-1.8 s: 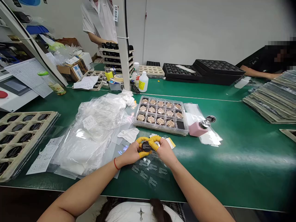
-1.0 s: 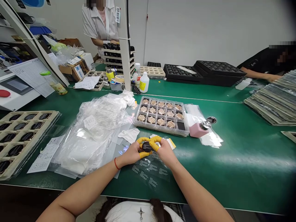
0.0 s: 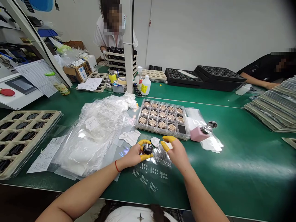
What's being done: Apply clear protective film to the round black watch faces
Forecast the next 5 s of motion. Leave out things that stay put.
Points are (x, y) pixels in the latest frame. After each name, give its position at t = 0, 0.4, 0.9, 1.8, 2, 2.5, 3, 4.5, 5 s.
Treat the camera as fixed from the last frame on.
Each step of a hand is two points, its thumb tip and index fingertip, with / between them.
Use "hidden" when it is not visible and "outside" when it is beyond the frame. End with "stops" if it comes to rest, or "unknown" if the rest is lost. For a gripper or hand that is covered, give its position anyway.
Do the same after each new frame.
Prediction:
round black watch face: (148, 149) (148, 148) (148, 147) (148, 148) (147, 149) (147, 148) (148, 149) (182, 129) (182, 129)
small white and yellow card: (169, 146) (168, 146) (154, 147) (161, 147) (152, 149) (153, 142) (170, 146) stops
left hand: (153, 156)/(152, 144) (153, 155)/(151, 144) (153, 155)/(151, 143) (153, 157)/(152, 145) (153, 156)/(152, 145) (152, 157)/(152, 145) (153, 158)/(153, 143) (149, 150)/(146, 136) (149, 150)/(147, 137)
right hand: (163, 144)/(162, 141) (171, 147)/(171, 147) (155, 150)/(150, 147) (162, 149)/(158, 146) (154, 150)/(151, 148) (156, 143)/(153, 141) (153, 149)/(151, 139) unknown

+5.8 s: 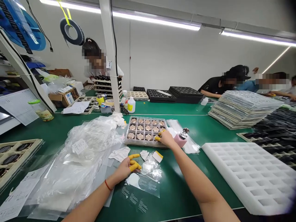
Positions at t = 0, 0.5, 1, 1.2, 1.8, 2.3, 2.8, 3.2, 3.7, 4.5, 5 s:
round black watch face: (157, 137) (148, 146) (137, 161) (136, 160) (136, 162) (136, 159) (132, 156) (138, 161) stops
clear printed protective film sheet: (143, 188) (143, 188) (143, 188) (143, 188) (143, 188) (143, 188) (139, 174) (142, 177) (142, 179) stops
small white wiping cloth: (144, 155) (144, 155) (144, 155) (144, 155) (133, 160) (139, 151) (139, 148) stops
left hand: (139, 163)/(140, 156) (140, 162)/(143, 158) (141, 168)/(140, 152) (140, 166)/(139, 154) (140, 167)/(140, 156) (140, 165)/(139, 154) (136, 160)/(134, 150) (142, 167)/(140, 155) stops
right hand: (156, 137)/(158, 137) (146, 148)/(144, 146) (140, 161)/(138, 158) (143, 155)/(141, 154) (136, 160)/(133, 160) (140, 152)/(137, 151) (146, 155)/(146, 157) (142, 156)/(143, 158) (141, 158)/(140, 159) (141, 158)/(141, 159) (153, 153)/(152, 152)

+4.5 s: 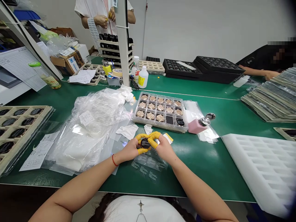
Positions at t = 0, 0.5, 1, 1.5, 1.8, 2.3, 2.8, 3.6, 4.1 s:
clear printed protective film sheet: (148, 160) (150, 161) (148, 160) (147, 160) (147, 161) (147, 161) (146, 166) stops
small white and yellow card: (168, 138) (165, 139) (168, 138) (168, 138) (168, 138) (168, 138) (163, 141) (150, 138) (146, 146)
right hand: (150, 140)/(149, 141) (164, 136)/(162, 134) (151, 140)/(150, 141) (148, 139)/(148, 141) (149, 139)/(149, 141) (150, 140)/(149, 141) (157, 139)/(157, 135) (151, 141)/(148, 140) (152, 148)/(147, 146)

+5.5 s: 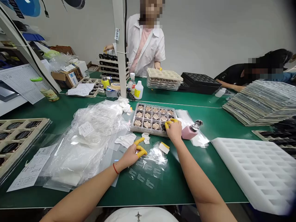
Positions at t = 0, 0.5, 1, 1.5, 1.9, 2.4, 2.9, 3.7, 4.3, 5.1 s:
round black watch face: (156, 126) (156, 126) (154, 135) (142, 151) (142, 148) (140, 150) (141, 147) (139, 143) (144, 147) (143, 148)
clear printed protective film sheet: (147, 169) (147, 169) (147, 169) (147, 169) (147, 169) (147, 169) (147, 169) (147, 160) stops
small white wiping cloth: (146, 138) (146, 138) (146, 138) (146, 138) (146, 138) (139, 149) (144, 144) (148, 138) stops
left hand: (146, 151)/(145, 139) (147, 150)/(148, 151) (146, 147)/(146, 140) (147, 156)/(147, 139) (145, 154)/(145, 141) (146, 154)/(145, 143) (146, 153)/(145, 142) (144, 148)/(140, 138) (147, 153)/(146, 142) (147, 155)/(147, 143)
right hand: (166, 123)/(164, 122) (155, 126)/(156, 122) (151, 134)/(149, 132) (145, 148)/(143, 147) (154, 140)/(152, 137) (142, 149)/(140, 150) (144, 148)/(141, 148) (147, 147)/(145, 146) stops

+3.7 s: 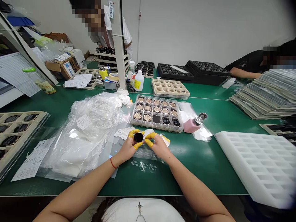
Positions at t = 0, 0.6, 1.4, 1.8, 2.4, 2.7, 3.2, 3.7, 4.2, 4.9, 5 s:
round black watch face: (138, 138) (143, 141) (143, 143) (143, 142) (142, 141) (142, 142) stops
clear printed protective film sheet: (146, 156) (146, 156) (146, 156) (146, 156) (143, 165) stops
small white and yellow card: (166, 140) (166, 140) (166, 140) (166, 140) (161, 138) (165, 141) (160, 138) (149, 138) (144, 149) stops
left hand: (143, 142)/(140, 132) (146, 147)/(146, 136) (146, 149)/(147, 137) (146, 149)/(147, 138) (147, 148)/(145, 137) (147, 148)/(146, 137) (147, 149)/(146, 138) (146, 149)/(147, 137) (147, 151)/(147, 139) stops
right hand: (146, 141)/(145, 140) (147, 139)/(147, 139) (147, 140)/(146, 140) (147, 140)/(146, 140) (156, 137)/(155, 135) (165, 142)/(168, 142) (164, 139)/(161, 135) (149, 139)/(146, 138) (150, 150)/(144, 149) (147, 149)/(144, 146) (148, 150)/(144, 147)

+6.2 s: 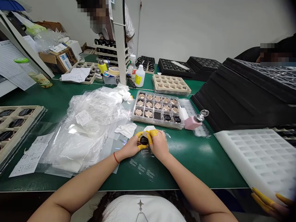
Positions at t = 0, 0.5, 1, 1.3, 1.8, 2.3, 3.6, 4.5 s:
round black watch face: (144, 141) (143, 139) (144, 140) (144, 140) (160, 114) hidden (159, 115) (159, 115)
round black watch face: (148, 113) (148, 113) (148, 113) (148, 113) (148, 113) (148, 113) (144, 141) (141, 143)
small white and yellow card: (149, 134) (143, 142) (153, 143) (161, 139) (165, 138) stops
left hand: (148, 146)/(148, 135) (148, 146)/(148, 135) (148, 147)/(148, 136) (149, 146)/(148, 135) (147, 142)/(147, 132) (145, 136)/(145, 131) (148, 147)/(148, 135) (147, 149)/(147, 139)
right hand: (151, 137)/(147, 136) (150, 143)/(144, 142) (156, 142)/(152, 137) (161, 136)/(159, 132) (161, 111)/(159, 110) (148, 116)/(148, 113) (141, 143)/(143, 141) (144, 143)/(145, 143)

